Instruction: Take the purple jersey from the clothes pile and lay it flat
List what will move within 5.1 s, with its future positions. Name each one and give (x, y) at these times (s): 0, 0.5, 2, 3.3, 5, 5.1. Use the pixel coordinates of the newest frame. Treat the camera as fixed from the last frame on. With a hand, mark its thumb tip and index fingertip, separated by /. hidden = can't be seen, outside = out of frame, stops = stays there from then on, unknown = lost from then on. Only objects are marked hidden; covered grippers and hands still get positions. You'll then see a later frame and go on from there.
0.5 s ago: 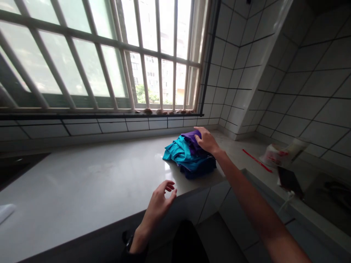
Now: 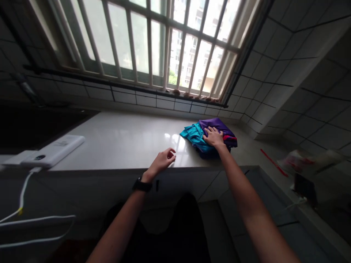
purple jersey with a red striped sleeve: (218, 131) (218, 132) (228, 129) hidden (173, 152) (171, 152)
bunch of turquoise and blue jerseys: (195, 135) (195, 135) (195, 135) hidden (224, 137) (224, 137)
left hand: (177, 157)/(176, 156) (177, 158)/(177, 157) (178, 158)/(177, 158) (176, 155)/(174, 144) unknown
right hand: (202, 134)/(204, 128) (193, 144)/(203, 130) (222, 134)/(227, 130) unknown

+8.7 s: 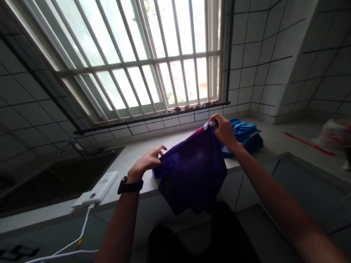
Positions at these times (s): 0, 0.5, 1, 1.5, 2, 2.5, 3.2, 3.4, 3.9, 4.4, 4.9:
purple jersey with a red striped sleeve: (192, 170) (201, 178) (206, 170) (202, 165) (193, 171) (185, 176) (197, 181) (188, 172) (182, 175) (178, 173) (178, 175)
left hand: (165, 161)/(167, 154) (178, 172)/(176, 165) (179, 155)/(176, 153) (173, 149)/(172, 152) (158, 146)/(153, 143) (162, 143)/(164, 143) (178, 144)/(175, 149) (153, 118)/(153, 123) (170, 155)/(167, 150) unknown
right hand: (214, 126)/(207, 123) (206, 124)/(210, 121) (211, 119)/(216, 114) (210, 126)/(209, 117) (200, 130)/(200, 135) (190, 159)/(194, 159) (189, 120)/(188, 123) (191, 113)/(192, 113) (191, 161)/(193, 159) (198, 157)/(192, 155) (193, 149)/(195, 145)

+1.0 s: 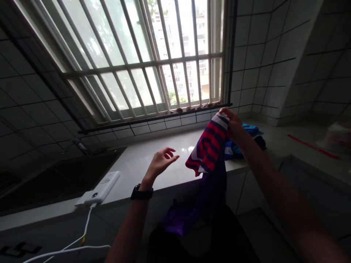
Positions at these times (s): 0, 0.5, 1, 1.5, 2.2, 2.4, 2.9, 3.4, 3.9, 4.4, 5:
purple jersey with a red striped sleeve: (208, 172) (204, 166) (194, 173) (187, 177) (199, 182) (190, 173) (183, 176) stops
left hand: (181, 156)/(178, 154) (175, 150)/(173, 153) (160, 147)/(155, 144) (164, 144)/(166, 144) (180, 145)/(177, 150) (156, 119)/(155, 125) (171, 156)/(169, 150) unknown
right hand: (213, 121)/(218, 115) (212, 127)/(211, 119) (202, 132)/(202, 136) (192, 161)/(196, 160) (191, 122)/(190, 124) (193, 115)/(194, 115) (192, 163)/(195, 160) (200, 158)/(193, 156) (195, 150)/(196, 146) (198, 146)/(193, 145) (196, 150)/(192, 147)

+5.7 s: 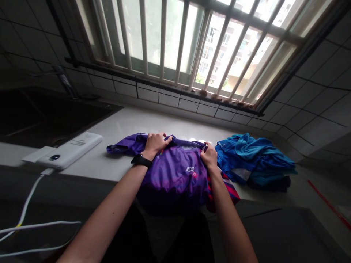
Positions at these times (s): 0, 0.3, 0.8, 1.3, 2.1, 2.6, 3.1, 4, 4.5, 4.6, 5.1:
left hand: (169, 139)/(166, 138) (164, 134)/(167, 133) (163, 132)/(164, 128) (171, 145)/(169, 133) (160, 141)/(161, 139) (156, 139)/(156, 138) (156, 137)/(158, 136) (117, 128)/(119, 124) (167, 143)/(167, 138) stops
right hand: (204, 151)/(202, 145) (207, 149)/(203, 147) (205, 150)/(201, 148) (201, 153)/(195, 153) (190, 159)/(193, 152) (189, 147)/(190, 142) (186, 152)/(190, 146) (184, 151)/(189, 145) (185, 149)/(190, 145) (188, 146)/(192, 144) (191, 144)/(196, 141)

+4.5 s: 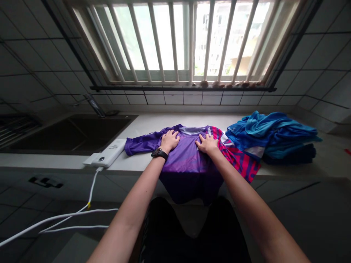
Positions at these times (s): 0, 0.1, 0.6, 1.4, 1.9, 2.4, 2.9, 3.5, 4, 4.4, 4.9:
right hand: (195, 139)/(200, 135) (197, 135)/(202, 134) (201, 133)/(206, 130) (198, 136)/(204, 131) (257, 165)/(264, 164) (245, 160)/(253, 158) (250, 139)/(254, 140) (239, 126)/(233, 124) (228, 160)/(230, 160) (225, 150)/(227, 159) (218, 141)/(218, 142)

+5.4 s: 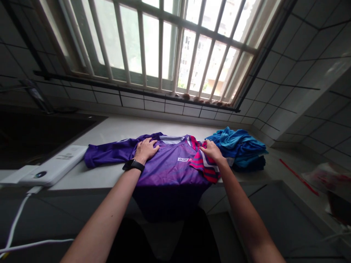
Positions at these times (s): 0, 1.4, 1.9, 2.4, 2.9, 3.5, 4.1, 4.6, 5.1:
left hand: (158, 146)/(156, 142) (157, 146)/(156, 142) (157, 146)/(156, 142) (159, 144)/(156, 148) (160, 147)/(158, 143) (161, 147)/(159, 142) (114, 156)/(108, 148) (117, 152)/(107, 150) (131, 126)/(129, 128)
right hand: (201, 147)/(203, 144) (193, 153)/(191, 148) (190, 149)/(188, 141) (178, 145)/(177, 145) (181, 144)/(181, 142) stops

